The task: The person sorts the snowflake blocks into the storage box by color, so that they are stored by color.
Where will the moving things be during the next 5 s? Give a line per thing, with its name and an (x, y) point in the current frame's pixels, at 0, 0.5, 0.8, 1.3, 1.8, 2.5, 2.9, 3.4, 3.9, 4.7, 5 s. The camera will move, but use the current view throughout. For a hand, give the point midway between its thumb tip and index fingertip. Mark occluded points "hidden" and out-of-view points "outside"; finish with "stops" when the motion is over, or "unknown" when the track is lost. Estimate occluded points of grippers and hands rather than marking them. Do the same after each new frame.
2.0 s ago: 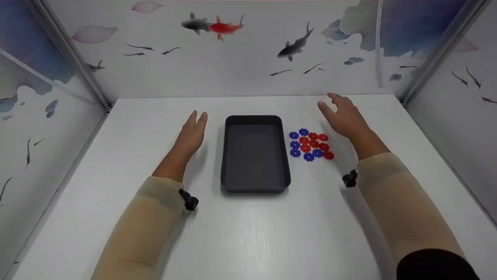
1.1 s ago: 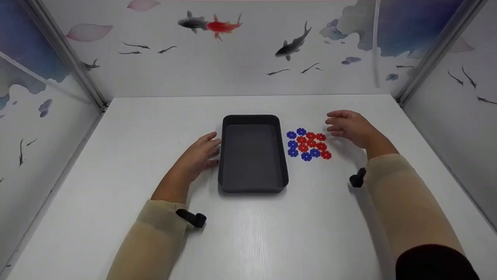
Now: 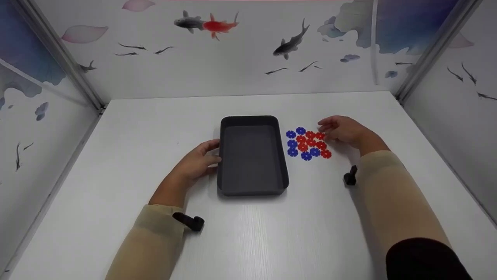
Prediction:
red snowflake block: (320, 135) (320, 135) (320, 135) (322, 135) (299, 115) (242, 116) (233, 118) (231, 129) stops
right hand: (324, 133) (323, 134) (322, 135) (324, 135) (302, 113) (247, 112) (238, 114) (238, 124) (238, 127) (238, 123) (236, 112)

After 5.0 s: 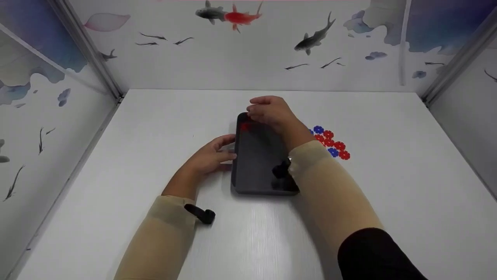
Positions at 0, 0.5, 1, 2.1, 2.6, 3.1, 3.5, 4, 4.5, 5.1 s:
red snowflake block: (339, 146) (339, 146) (339, 146) (339, 146) (340, 145) (346, 143) (346, 138) (325, 130) (290, 126) (260, 107)
right hand: (254, 108) (288, 98) (335, 107) (344, 141) (343, 142) (346, 143) (347, 137) (329, 128) (294, 122) (265, 105)

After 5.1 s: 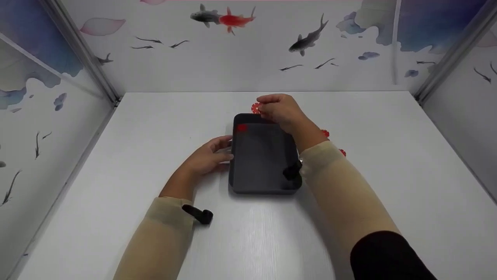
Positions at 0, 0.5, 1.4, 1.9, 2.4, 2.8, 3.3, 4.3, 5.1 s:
red snowflake block: (256, 108) (252, 118) (252, 126) stops
right hand: (261, 106) (257, 114) (261, 123) (257, 115) (280, 99) (315, 109) (342, 117) (343, 148) (343, 151)

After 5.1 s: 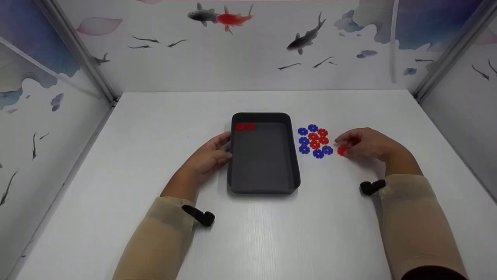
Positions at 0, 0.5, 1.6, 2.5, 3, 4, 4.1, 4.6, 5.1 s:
red snowflake block: (342, 150) (341, 144) (268, 110) (261, 123) stops
right hand: (342, 150) (342, 141) (275, 104) (267, 118) (267, 120) (264, 116) (264, 114) (289, 106) (318, 114)

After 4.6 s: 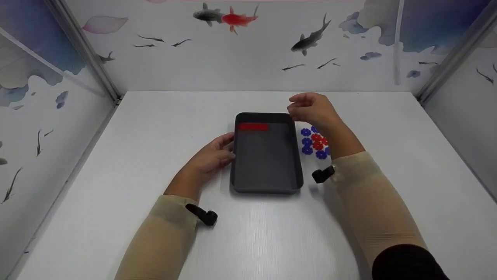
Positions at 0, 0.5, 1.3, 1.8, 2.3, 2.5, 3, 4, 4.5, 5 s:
red snowflake block: (325, 134) (325, 134) (325, 134) (325, 134) (325, 133) (325, 133) (327, 130) (278, 117) (274, 122) (275, 125)
right hand: (293, 107) (322, 115) (330, 129) (329, 132) (327, 131) (327, 131) (329, 124) (282, 109) (279, 116) (279, 118)

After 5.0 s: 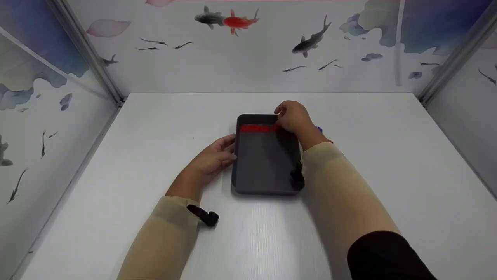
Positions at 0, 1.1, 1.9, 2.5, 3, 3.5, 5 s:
red snowflake block: (330, 142) (330, 142) (330, 142) (330, 142) (327, 143) (328, 143) (257, 117)
right hand: (280, 119) (281, 115) (317, 122) (331, 136) (328, 142) (329, 139) (262, 112)

